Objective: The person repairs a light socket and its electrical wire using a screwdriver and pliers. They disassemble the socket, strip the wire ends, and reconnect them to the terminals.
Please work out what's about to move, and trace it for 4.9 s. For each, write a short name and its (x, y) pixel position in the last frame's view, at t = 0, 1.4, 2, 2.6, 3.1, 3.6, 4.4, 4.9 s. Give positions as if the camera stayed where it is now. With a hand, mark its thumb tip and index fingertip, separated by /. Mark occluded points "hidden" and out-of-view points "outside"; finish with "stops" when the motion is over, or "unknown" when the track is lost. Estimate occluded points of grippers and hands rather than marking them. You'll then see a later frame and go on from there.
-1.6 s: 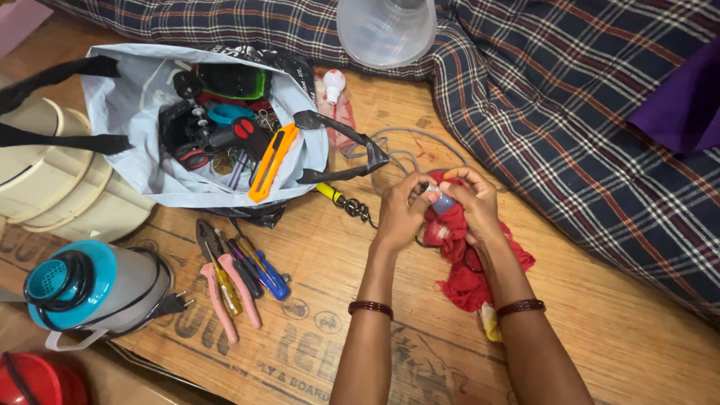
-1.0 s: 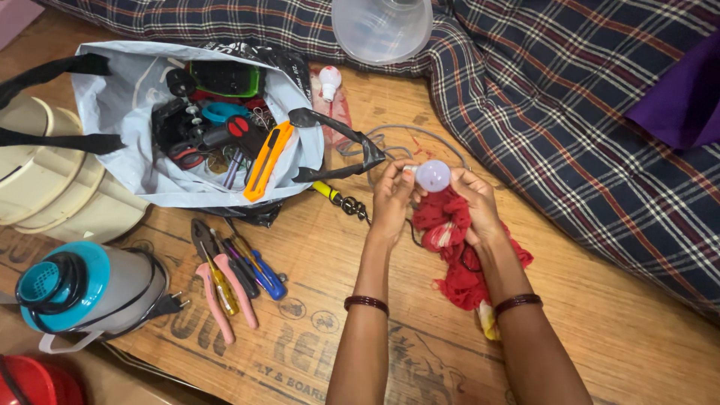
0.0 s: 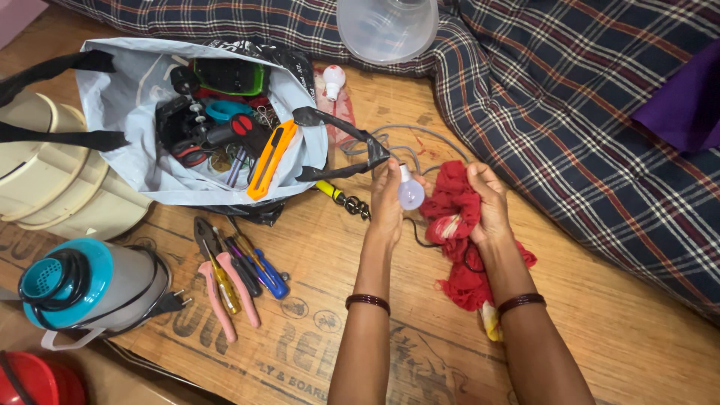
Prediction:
bluish light bulb with metal base: (409, 190) (416, 195) (428, 193) (422, 176) (421, 187) (421, 186) (421, 184) (426, 188)
left hand: (391, 161)/(408, 169) (401, 173)/(416, 181) (427, 177)/(428, 178) (416, 168)/(422, 159) (426, 169)/(418, 171) (413, 167)/(413, 168) (433, 172)/(432, 172) (423, 169)/(426, 179)
right hand: (473, 168)/(470, 168) (429, 205)/(430, 184) (457, 172)/(452, 171) (471, 188)/(477, 180) (464, 187)/(464, 178) (466, 175)/(455, 169) (442, 185)/(445, 169) (442, 180)/(440, 170)

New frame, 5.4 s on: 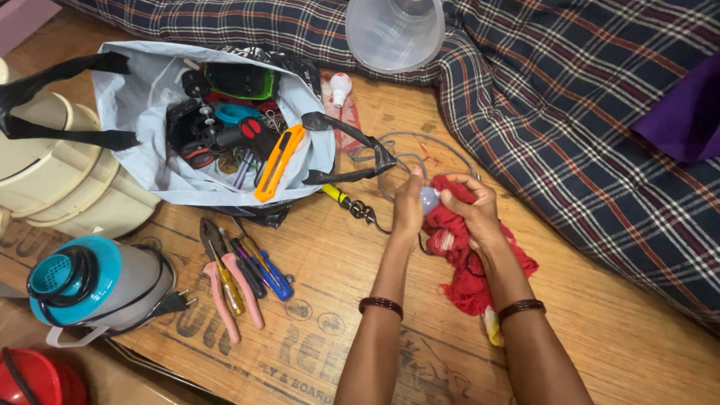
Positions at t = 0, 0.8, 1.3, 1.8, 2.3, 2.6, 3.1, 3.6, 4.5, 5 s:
bluish light bulb with metal base: (428, 199) (428, 180) (425, 179) (421, 176) (425, 172) (447, 189) (429, 179) (447, 194) (441, 177) (423, 200)
left hand: (414, 169)/(432, 185) (414, 172)/(421, 154) (421, 174)/(428, 155) (418, 178)/(408, 154) (430, 180)/(427, 155) (447, 190)/(445, 166) (426, 176)/(424, 160) (439, 187)/(441, 174) (441, 180)/(433, 161) (420, 185)/(416, 177)
right hand: (442, 193)/(443, 179) (478, 175)/(471, 162) (420, 197)/(439, 169) (433, 189)/(439, 189) (437, 187)/(443, 166) (466, 174)/(455, 170) (448, 183)/(451, 171) (466, 180)/(458, 175) (462, 182)/(452, 183) (467, 179)/(459, 184)

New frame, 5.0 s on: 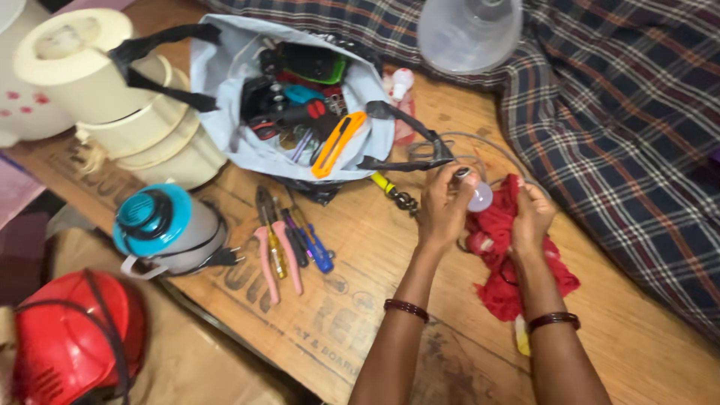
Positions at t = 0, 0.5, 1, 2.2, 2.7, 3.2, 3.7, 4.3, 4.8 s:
bluish light bulb with metal base: (476, 192) (294, 200) hidden (242, 215) stops
white light bulb with red markings: (402, 82) (402, 82) (402, 82) (402, 82) (402, 82) (424, 99) (481, 166) (485, 177) (503, 194)
red cloth rag: (504, 253) (504, 250) (504, 250) (512, 277) (519, 273) (514, 270) (518, 237) (514, 247) (510, 253)
yellow soldering iron with black cord: (384, 185) (384, 185) (384, 185) (384, 185) (384, 185) (384, 185) (412, 188) (392, 185) (392, 185)
left hand: (474, 178)/(471, 170) (303, 180)/(283, 190) (244, 197)/(237, 202) (476, 128)/(475, 100) (425, 109)/(417, 92) (429, 107)/(413, 123) (468, 173)/(466, 157) (488, 180)/(490, 170) (497, 193)/(499, 180)
right hand: (520, 181)/(510, 186) (514, 185)/(504, 190) (515, 184)/(506, 190) (497, 250)/(489, 251) (496, 242)/(489, 247) (495, 232)/(489, 237) (539, 188)/(531, 174) (496, 188)/(506, 171) (531, 184)/(511, 182)

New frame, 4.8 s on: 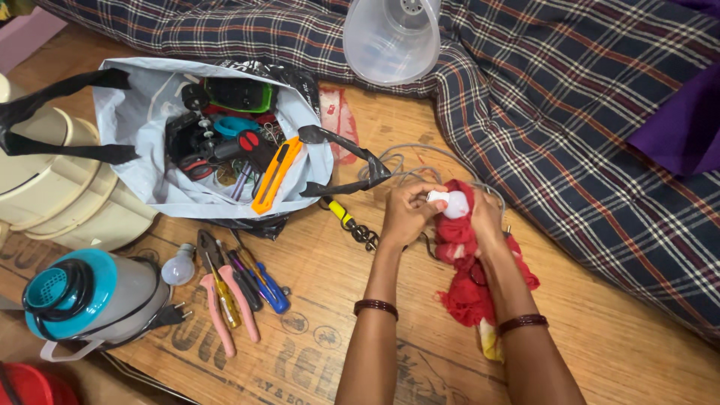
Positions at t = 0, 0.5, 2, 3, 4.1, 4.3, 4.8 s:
white light bulb with red markings: (451, 202) (443, 187) (450, 206) (454, 187) (456, 208) (467, 208) (460, 196)
left hand: (444, 205)/(444, 191) (440, 191)/(436, 178) (454, 206)/(451, 198) (447, 195)/(444, 180) (452, 215)/(454, 199) (454, 213)/(456, 194) (450, 191)/(448, 172)
right hand: (476, 189)/(458, 189) (459, 189)/(455, 175) (469, 193)/(455, 198) (478, 180)/(461, 176) (471, 191)/(458, 193) (477, 189)/(467, 191) (479, 181)/(465, 190)

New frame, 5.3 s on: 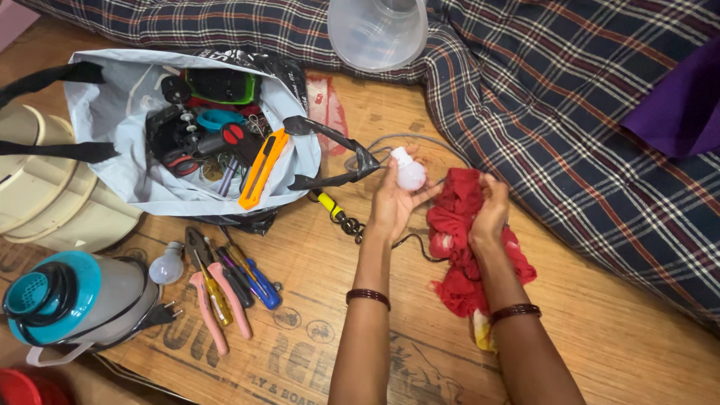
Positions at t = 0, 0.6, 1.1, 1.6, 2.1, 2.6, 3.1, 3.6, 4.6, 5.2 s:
white light bulb with red markings: (408, 171) (428, 197) (425, 194) (438, 192) (422, 185) (426, 191) (427, 191) (430, 179) (421, 184) (433, 180)
left hand: (389, 160)/(414, 151) (419, 175)/(426, 188) (412, 177)/(423, 186) (432, 168)/(437, 190) (408, 162)/(426, 187) (417, 171)/(427, 188) (412, 176)/(430, 189) (444, 189)/(434, 165) (416, 166)/(428, 180) (430, 174)/(434, 174)
right hand: (494, 178)/(480, 173) (440, 191)/(444, 177) (435, 198)/(442, 174) (457, 172)/(450, 171) (438, 186)/(442, 173) (449, 180)/(445, 181) (453, 181)/(444, 180) (449, 182)/(453, 168) (443, 183)/(443, 177) (467, 171)/(455, 165)

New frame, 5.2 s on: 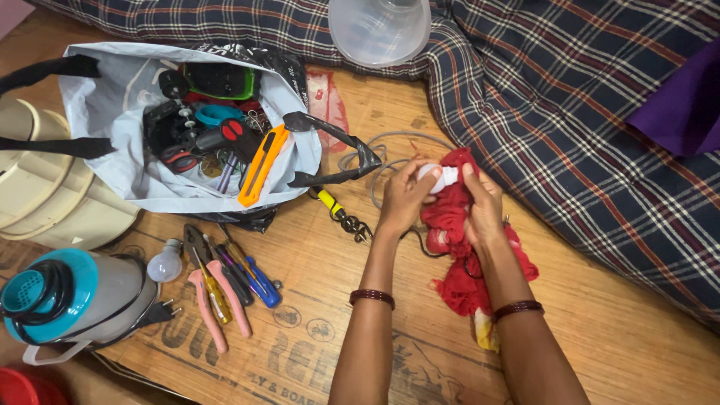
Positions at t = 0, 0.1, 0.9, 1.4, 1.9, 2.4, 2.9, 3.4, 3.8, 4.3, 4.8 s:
white light bulb with red markings: (435, 177) (435, 175) (439, 174) (447, 164) (444, 172) (451, 183) (439, 168) (450, 185) (440, 168) (438, 171) (438, 179)
left hand: (433, 170)/(437, 170) (443, 179)/(439, 160) (443, 185)/(439, 164) (440, 172)/(439, 159) (432, 168)/(437, 159) (449, 188)/(451, 167) (441, 176)/(441, 159) (452, 192)/(452, 170) (447, 177)/(436, 155) (450, 177)/(437, 158) (443, 174)/(434, 161)
right hand: (471, 167)/(459, 161) (458, 173)/(454, 163) (483, 165)/(473, 158) (453, 179)/(462, 164) (460, 175)/(464, 160) (465, 170)/(464, 166) (450, 175)/(455, 163) (471, 164)/(455, 166) (452, 175)/(443, 161) (460, 170)/(443, 184) (469, 167)/(451, 180)

